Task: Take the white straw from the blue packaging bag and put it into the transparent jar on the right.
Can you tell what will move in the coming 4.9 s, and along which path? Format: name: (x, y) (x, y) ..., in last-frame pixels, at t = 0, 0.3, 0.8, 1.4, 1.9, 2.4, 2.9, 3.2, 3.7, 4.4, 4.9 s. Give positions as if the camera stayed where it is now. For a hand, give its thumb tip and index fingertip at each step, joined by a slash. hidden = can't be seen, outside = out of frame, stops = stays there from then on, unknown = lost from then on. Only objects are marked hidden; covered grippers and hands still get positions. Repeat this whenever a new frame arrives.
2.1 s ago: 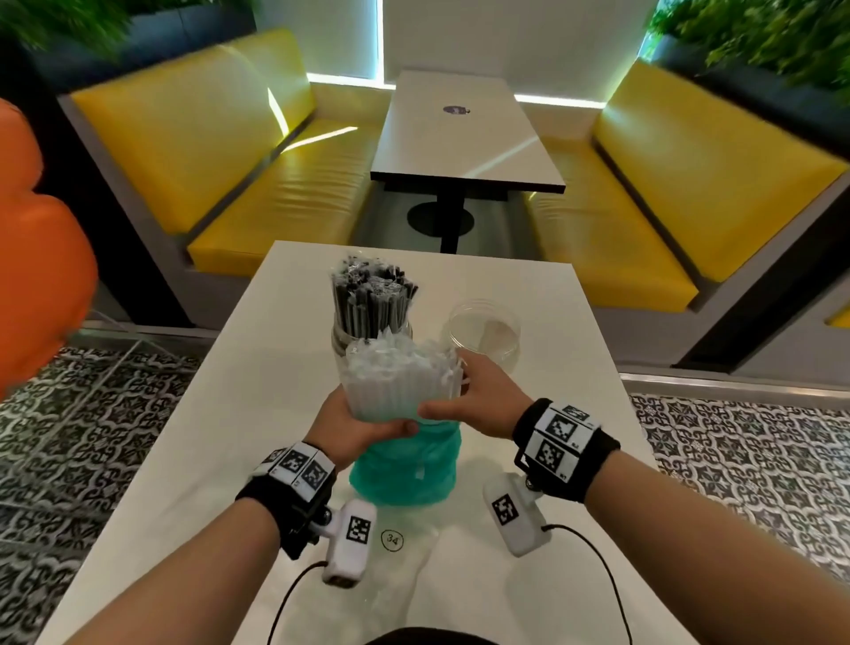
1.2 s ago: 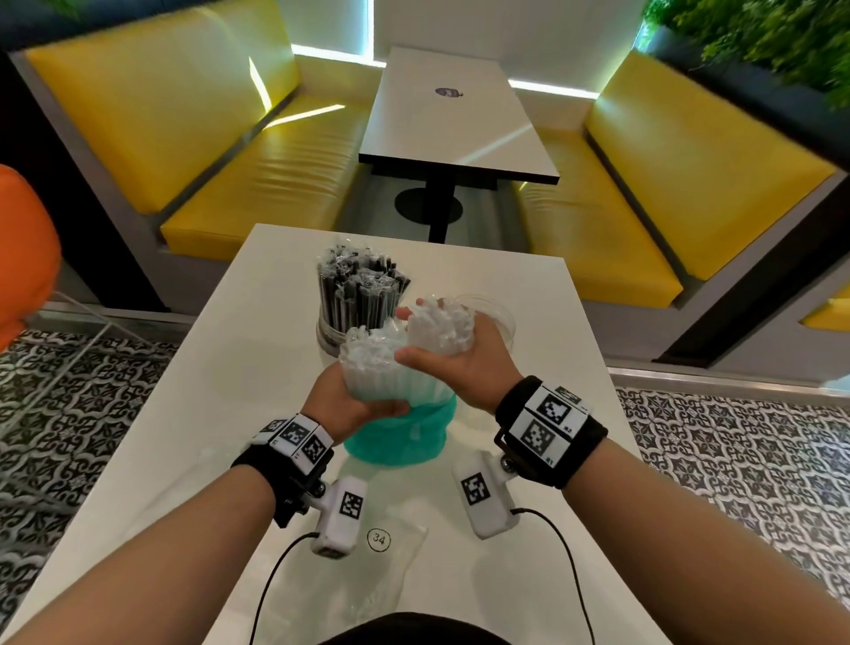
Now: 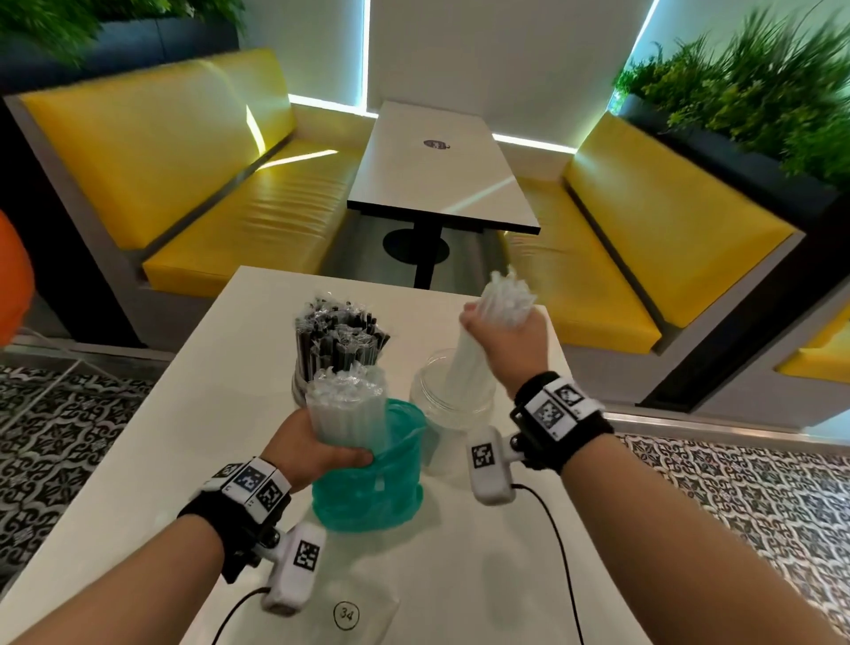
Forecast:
teal plastic packaging bag: (372, 481) (370, 478) (367, 488) (373, 503) (380, 500) (394, 497) (396, 492) (390, 491) (388, 491) (389, 493) (382, 496)
bunch of white wrapped straws: (483, 339) (452, 373) (452, 377) (452, 377) hidden hidden hidden hidden hidden hidden hidden
bunch of white wrapped straws: hidden hidden hidden (415, 421) (425, 400) (435, 379) (480, 323) (532, 286) (467, 354) hidden hidden
bunch of white wrapped straws: (345, 407) (345, 406) (335, 414) (336, 433) (353, 422) (380, 409) (367, 407) (368, 411) (372, 415) (374, 414) (367, 418)
left hand: (376, 467)/(361, 417) (378, 464)/(360, 419) (366, 469)/(348, 421) (376, 484)/(372, 437) (391, 467)/(379, 432) (411, 455)/(406, 415) (405, 456)/(390, 428) (402, 459)/(391, 427) (405, 461)/(391, 433) (402, 463)/(387, 431) (398, 464)/(388, 424)
right hand: (465, 315)/(473, 308) (419, 382)/(471, 353) (434, 387)/(491, 328) (385, 446)/(404, 407) (400, 414)/(408, 384) (410, 384)/(418, 356) (463, 295)/(475, 271) (512, 254)/(524, 234) (437, 353)/(467, 332) (455, 409)/(464, 379) (442, 391)/(457, 357)

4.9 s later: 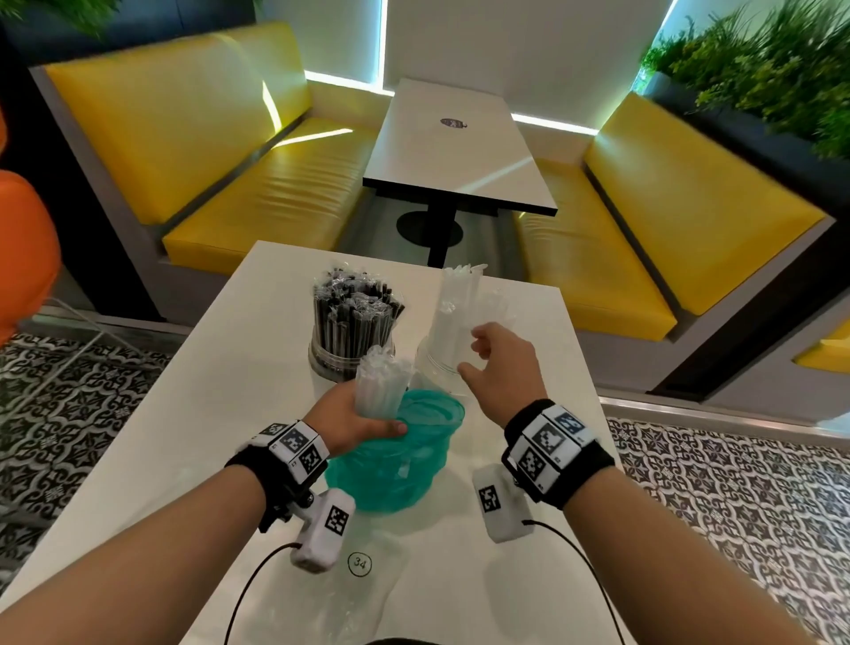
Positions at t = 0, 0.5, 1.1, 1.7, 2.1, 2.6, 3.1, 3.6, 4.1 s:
teal plastic packaging bag: (394, 457) (400, 473) (412, 460) (415, 457) (413, 457) (414, 455) (410, 448) (407, 451) (415, 482)
bunch of white wrapped straws: hidden (435, 380) (460, 358) (518, 251) (483, 305) (477, 314) hidden hidden hidden
bunch of white wrapped straws: (381, 384) (372, 392) (380, 385) (382, 385) (384, 383) (380, 381) (377, 377) (378, 378) (409, 398)
left hand: (411, 428)/(401, 391) (415, 436)/(416, 403) (418, 417)/(416, 396) (422, 416)/(418, 397) (424, 416)/(419, 397) (420, 414)/(417, 394) (416, 409)/(413, 391) (415, 407)/(409, 395) (437, 439)/(439, 418)
right hand: (455, 361)/(471, 328) (410, 384)/(428, 380) (449, 333)/(448, 326) (508, 207)/(511, 190) (469, 287)/(464, 278) (457, 306)/(506, 250) (450, 311)/(459, 266) (451, 320)/(465, 273) (386, 426)/(398, 395)

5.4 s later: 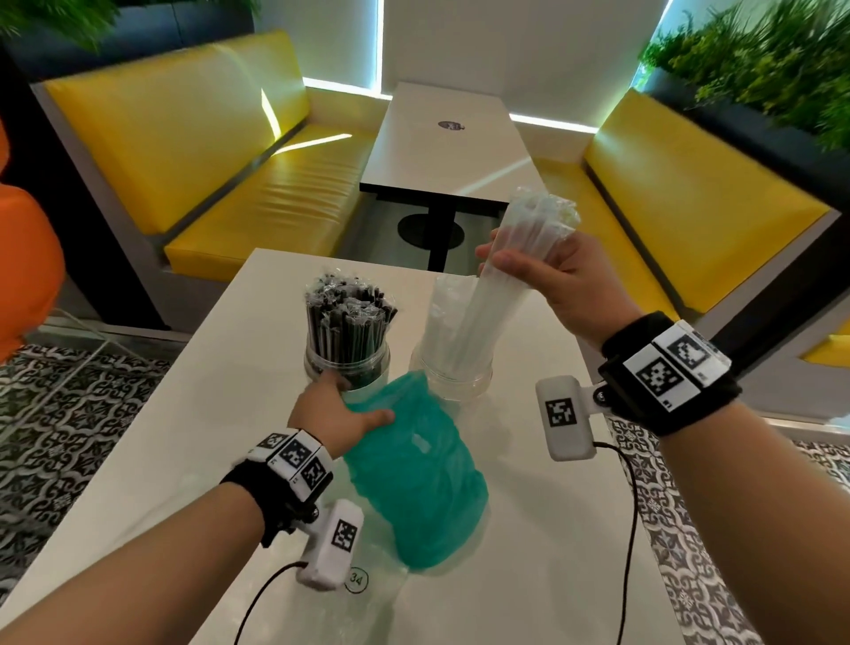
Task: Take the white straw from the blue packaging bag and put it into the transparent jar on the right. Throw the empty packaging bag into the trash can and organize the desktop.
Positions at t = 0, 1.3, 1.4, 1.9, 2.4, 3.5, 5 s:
teal plastic packaging bag: (418, 468) (437, 495) (437, 495) (437, 495) (392, 463) outside hidden
clear plastic packaging bag: (335, 596) (335, 596) (335, 596) (335, 596) (335, 596) (63, 642) hidden
left hand: (395, 410)/(350, 384) (492, 385)/(434, 316) (490, 387)/(441, 318) (495, 397)/(451, 339) (316, 438)/(301, 398) outside/(56, 592) unknown
right hand: (500, 257)/(491, 243) (470, 329)/(454, 298) (468, 344)/(456, 303) (453, 328)/(441, 318) (414, 460)/(425, 412) outside/(205, 578) unknown

